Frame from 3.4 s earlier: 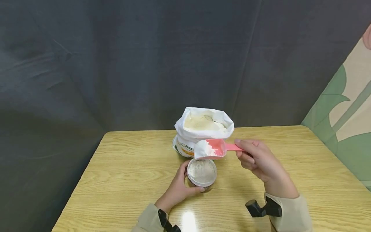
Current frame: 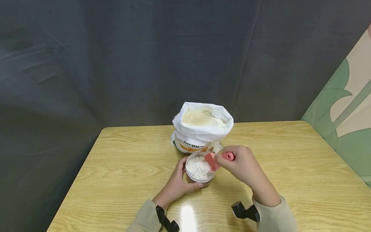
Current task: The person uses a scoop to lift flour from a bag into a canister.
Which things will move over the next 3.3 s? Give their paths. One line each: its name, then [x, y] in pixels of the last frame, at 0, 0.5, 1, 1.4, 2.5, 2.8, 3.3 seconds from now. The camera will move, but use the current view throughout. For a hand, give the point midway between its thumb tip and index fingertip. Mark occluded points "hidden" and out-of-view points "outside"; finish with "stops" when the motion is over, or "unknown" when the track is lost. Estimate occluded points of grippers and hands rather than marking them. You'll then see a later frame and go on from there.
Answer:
pink plastic scoop: [213, 160] [216, 158] [219, 157] [221, 154] [231, 128] [226, 117] hidden
right hand: [229, 160] [232, 159] [235, 157] [236, 156] [250, 129] [243, 118] unknown

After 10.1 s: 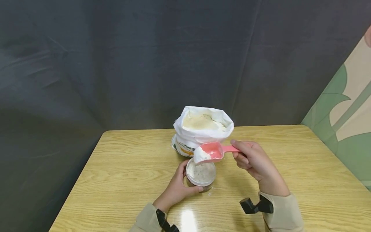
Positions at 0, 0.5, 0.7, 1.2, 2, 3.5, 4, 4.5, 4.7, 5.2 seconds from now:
pink plastic scoop: [219, 151] [216, 156] [214, 158] [212, 160] [213, 162] [239, 152] [243, 147] [239, 149] [238, 150] hidden
right hand: [238, 150] [231, 154] [230, 156] [226, 158] [227, 162] [254, 149] [258, 145] [253, 148] [252, 148] unknown

